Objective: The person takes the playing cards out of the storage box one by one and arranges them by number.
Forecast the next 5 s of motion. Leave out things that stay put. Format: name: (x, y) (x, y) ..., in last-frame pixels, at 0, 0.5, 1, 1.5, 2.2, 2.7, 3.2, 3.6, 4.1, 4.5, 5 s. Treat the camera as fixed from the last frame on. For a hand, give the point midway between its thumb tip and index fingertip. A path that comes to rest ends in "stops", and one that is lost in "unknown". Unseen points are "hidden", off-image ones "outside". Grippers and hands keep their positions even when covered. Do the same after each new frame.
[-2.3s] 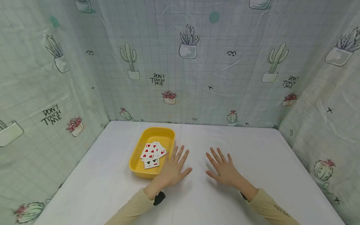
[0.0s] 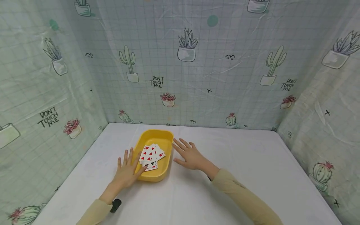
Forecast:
right hand: (172, 152) (162, 152) (155, 153) (149, 154) (147, 155) unknown

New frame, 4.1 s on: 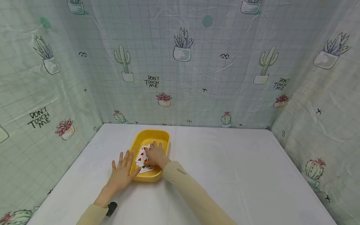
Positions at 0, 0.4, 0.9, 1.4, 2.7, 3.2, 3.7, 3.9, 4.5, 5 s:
six of hearts playing card: (144, 154) (144, 154) (144, 155) (147, 152) (163, 146) (176, 146) (184, 149) stops
right hand: (143, 158) (142, 158) (143, 157) (144, 153) (164, 146) (176, 147) (184, 150) stops

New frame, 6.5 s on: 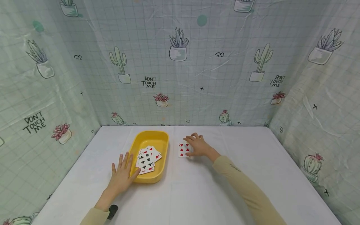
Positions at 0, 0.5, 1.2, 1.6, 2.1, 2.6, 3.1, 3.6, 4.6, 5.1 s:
right hand: (183, 147) (174, 144) (159, 147) (151, 152) (147, 155) (145, 157) (144, 161) (144, 162) (144, 161) (145, 158)

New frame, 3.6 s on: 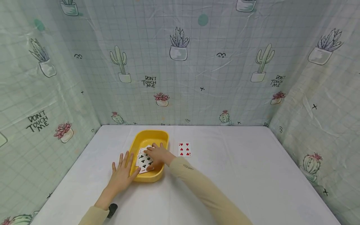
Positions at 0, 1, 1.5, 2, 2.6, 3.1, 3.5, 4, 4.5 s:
six of clubs playing card: (145, 159) (146, 158) (146, 155) (150, 154) (153, 150) (164, 148) (174, 147) (184, 146) (192, 148)
right hand: (143, 161) (143, 160) (144, 157) (146, 155) (151, 151) (161, 149) (171, 147) (182, 147) (189, 148)

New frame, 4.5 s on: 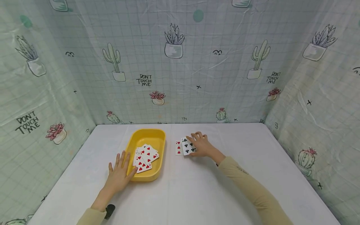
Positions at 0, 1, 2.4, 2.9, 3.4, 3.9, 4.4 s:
right hand: (187, 146) (193, 147) (193, 147) (187, 148) (179, 148) (167, 146) (155, 147)

